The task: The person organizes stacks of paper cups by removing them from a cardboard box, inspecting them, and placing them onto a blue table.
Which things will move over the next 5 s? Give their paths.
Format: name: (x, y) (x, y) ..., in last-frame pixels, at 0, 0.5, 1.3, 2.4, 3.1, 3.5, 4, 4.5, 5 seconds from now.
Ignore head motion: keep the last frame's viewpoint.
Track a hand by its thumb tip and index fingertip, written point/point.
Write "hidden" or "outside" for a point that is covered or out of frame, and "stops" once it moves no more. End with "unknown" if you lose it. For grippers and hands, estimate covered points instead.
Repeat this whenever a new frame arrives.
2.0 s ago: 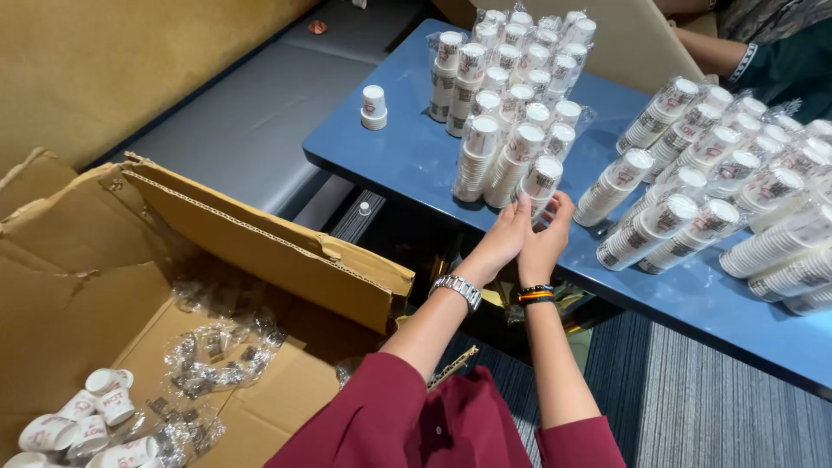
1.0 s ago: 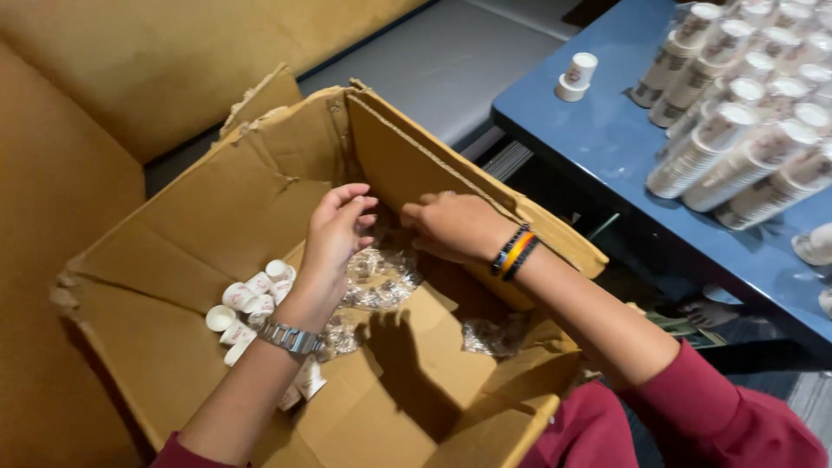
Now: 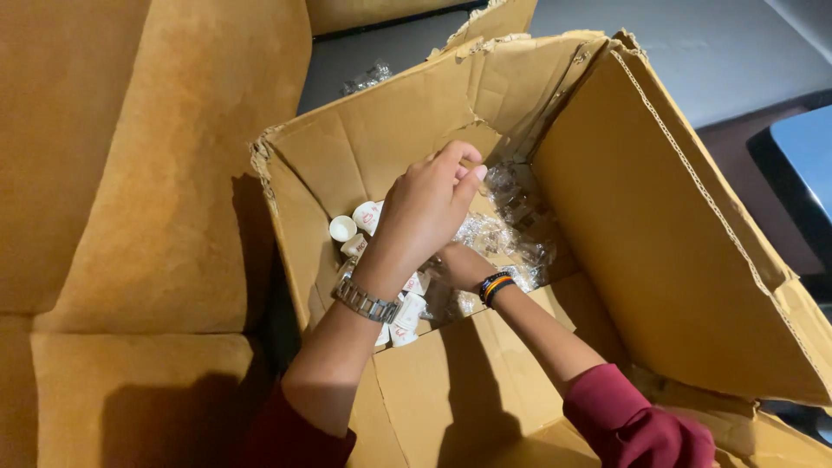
stack of white paper cups: hidden (442, 191) (465, 162) (456, 160) (466, 173) (477, 160) (494, 149) (497, 155) (507, 163)
short stack of white paper cups: hidden (416, 302) (416, 302) (413, 305) (462, 219) (527, 133) hidden hidden hidden
left hand: (479, 171)/(472, 160) (455, 211)/(436, 161) (487, 169)/(467, 142) (480, 172)/(444, 141) (486, 195)/(459, 154) (498, 188)/(464, 132) (495, 179)/(480, 90) (503, 187)/(485, 131) (508, 191)/(502, 136)
right hand: (430, 274)/(422, 254) (451, 193)/(444, 184) (449, 212)/(447, 198) (414, 316)/(407, 276) (458, 240)/(455, 209) (539, 131)/(534, 99) (505, 146)/(496, 109) (513, 169)/(507, 124) (522, 181)/(520, 140)

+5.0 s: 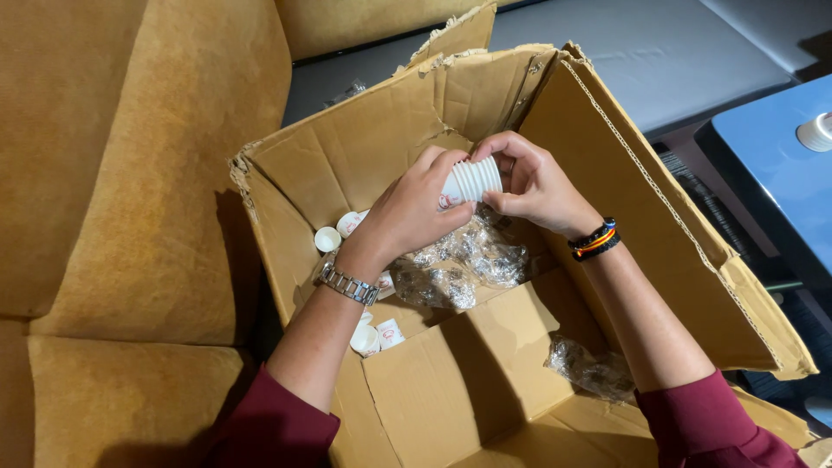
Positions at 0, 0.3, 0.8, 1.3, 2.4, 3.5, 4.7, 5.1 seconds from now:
stack of white paper cups: (469, 182) (469, 183) (469, 187) (469, 182) (457, 179) (465, 210) (437, 184) (431, 160)
white paper cup with red logo: hidden hidden (362, 338) (362, 338) (362, 338) hidden (455, 159) hidden
left hand: (472, 209)/(463, 157) (463, 211)/(460, 163) (474, 217)/(471, 159) (475, 208)/(467, 156) (468, 205)/(467, 145) (458, 252)/(477, 163) (448, 204)/(427, 136) (455, 171)/(425, 124)
right hand: (485, 198)/(481, 160) (480, 200)/(478, 160) (480, 207)/(478, 165) (486, 197)/(479, 160) (471, 188)/(467, 141) (460, 201)/(461, 182) (472, 164)/(461, 168) (413, 233)/(414, 218)

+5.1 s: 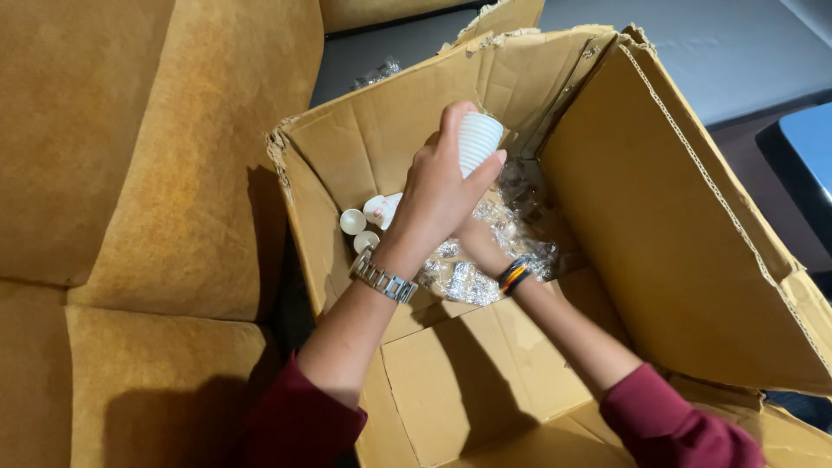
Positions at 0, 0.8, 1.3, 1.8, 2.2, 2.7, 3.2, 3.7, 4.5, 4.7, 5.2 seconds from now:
stack of white paper cups: (476, 144) (478, 147) (493, 158) (477, 154) (476, 158) (467, 144) (479, 144) (519, 201) (481, 146) (479, 147) (482, 174)
white paper cup with red logo: hidden (418, 283) (418, 283) (475, 192) (509, 138) hidden hidden hidden hidden hidden hidden
white paper cup with red logo: (410, 325) (410, 325) (410, 325) (410, 325) (410, 325) (410, 325) (421, 265) hidden hidden hidden hidden
left hand: (501, 157)/(473, 105) (503, 161)/(477, 105) (507, 192)/(491, 91) (508, 165)/(468, 106) (488, 179)/(475, 107) (480, 174)/(462, 101) (495, 165)/(467, 95) (504, 233)/(540, 155) (504, 164)/(476, 83) (501, 165)/(475, 79) (494, 193)/(488, 126)
right hand: (443, 220)/(444, 204) (431, 217)/(427, 193) (518, 148)/(504, 142) (412, 283)/(408, 271) (509, 152)/(501, 136) (538, 132)/(480, 120) (434, 274)/(428, 254) (518, 186)/(514, 185) (375, 221)/(378, 188) (429, 226)/(437, 192) (534, 139)/(543, 116)

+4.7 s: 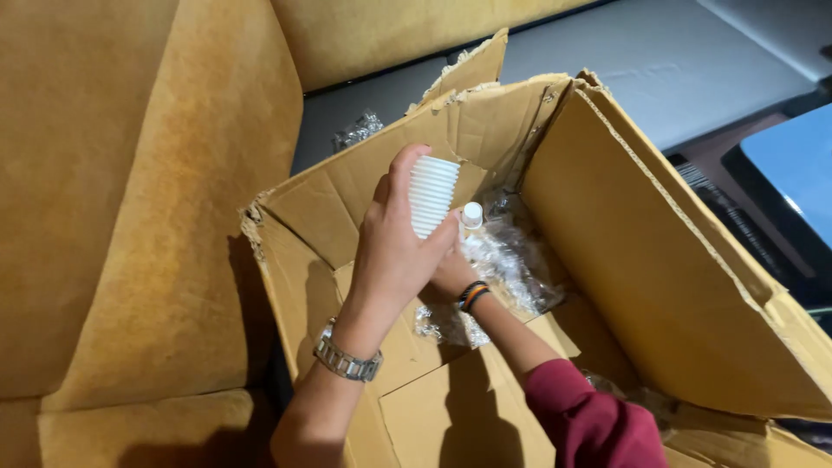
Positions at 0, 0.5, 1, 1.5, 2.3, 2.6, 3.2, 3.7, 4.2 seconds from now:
stack of white paper cups: (430, 196) (443, 215) (453, 207) (438, 203) (452, 213) (451, 211) (447, 199) (437, 202) (477, 225)
white paper cup with red logo: hidden (474, 170) (466, 192) hidden hidden hidden hidden hidden hidden
white paper cup with red logo: hidden (449, 275) (449, 275) (449, 269) (469, 200) hidden hidden hidden hidden
white paper cup with red logo: hidden hidden hidden (431, 298) (431, 298) (431, 298) (431, 298) (419, 292) (529, 186)
left hand: (454, 210)/(417, 138) (456, 232)/(442, 171) (469, 229)/(444, 150) (463, 217)/(426, 164) (462, 238)/(448, 177) (468, 231)/(437, 166) (455, 240)/(435, 160) (450, 227)/(419, 150) (471, 262)/(488, 181)
right hand: (406, 263)/(410, 230) (491, 174)/(496, 153) (477, 189)/(480, 181) (466, 294)/(463, 284) (492, 162)/(475, 165) (451, 250)/(462, 240) (470, 174)/(457, 142) (427, 304)/(414, 277) (516, 179)/(518, 171)

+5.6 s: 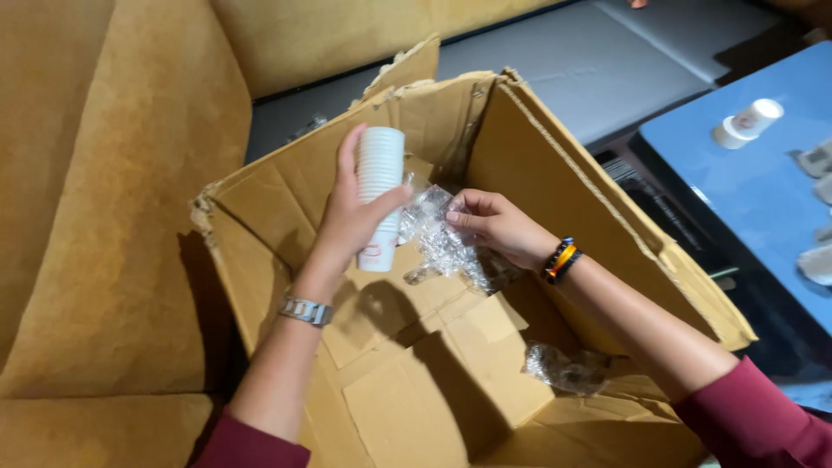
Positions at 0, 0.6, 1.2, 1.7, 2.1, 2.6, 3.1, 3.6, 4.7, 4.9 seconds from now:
stack of white paper cups: (380, 198) (412, 228) (397, 190) (460, 264) (449, 240) (518, 208) (588, 165) (558, 178) (549, 187) (565, 184)
clear plastic sleeve: (439, 231) (485, 235) (481, 212) (512, 242) (480, 235) (463, 209) (476, 233) (446, 245) (463, 247) (463, 248)
left hand: (410, 189)/(361, 118) (439, 235)/(440, 169) (402, 217)/(403, 140) (475, 285)/(500, 209) (469, 215)/(438, 175) (453, 206)/(427, 178) (465, 224)/(466, 217) (461, 223)/(448, 224) (485, 238)/(479, 218) (479, 224)/(480, 217)
right hand: (450, 216)/(450, 221) (507, 218)/(503, 208) (534, 200)/(530, 192) (508, 211)/(499, 205) (455, 269)/(481, 186) (504, 229)/(537, 154) (578, 175)/(661, 133) (546, 194)/(618, 134) (544, 204)/(609, 128) (553, 202)/(619, 123)

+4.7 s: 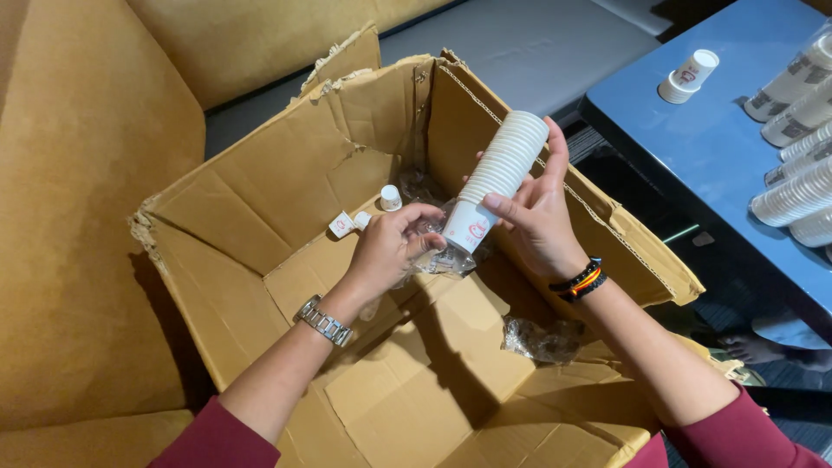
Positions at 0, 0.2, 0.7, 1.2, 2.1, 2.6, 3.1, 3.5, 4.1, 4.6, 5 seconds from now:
stack of white paper cups: (497, 181) (511, 176) (498, 180) (492, 185) (480, 201) (463, 208) (483, 200) (486, 194) (481, 211) (461, 221) (423, 203)
clear plastic sleeve: (419, 250) (418, 250) (407, 286) (435, 298) (440, 331) (443, 318) (434, 308) (457, 308) (465, 325) (439, 331) (452, 299)
left hand: (444, 237)/(439, 218) (435, 224)/(439, 216) (458, 249)/(446, 229) (458, 254)/(457, 242) (468, 254)/(471, 220) (481, 271)/(418, 173) (439, 221)/(421, 204) (470, 259)/(477, 262) (464, 250)/(484, 250) (443, 220)/(457, 218) (421, 198)/(418, 181)
right hand: (490, 198)/(549, 115) (499, 195)/(557, 109) (482, 203)/(556, 122) (476, 207)/(542, 129) (473, 233)/(518, 132) (447, 242)/(491, 154) (475, 223)/(513, 152) (481, 220)/(517, 133) (477, 230)/(512, 138) (461, 226)/(487, 154) (444, 249)/(447, 224)

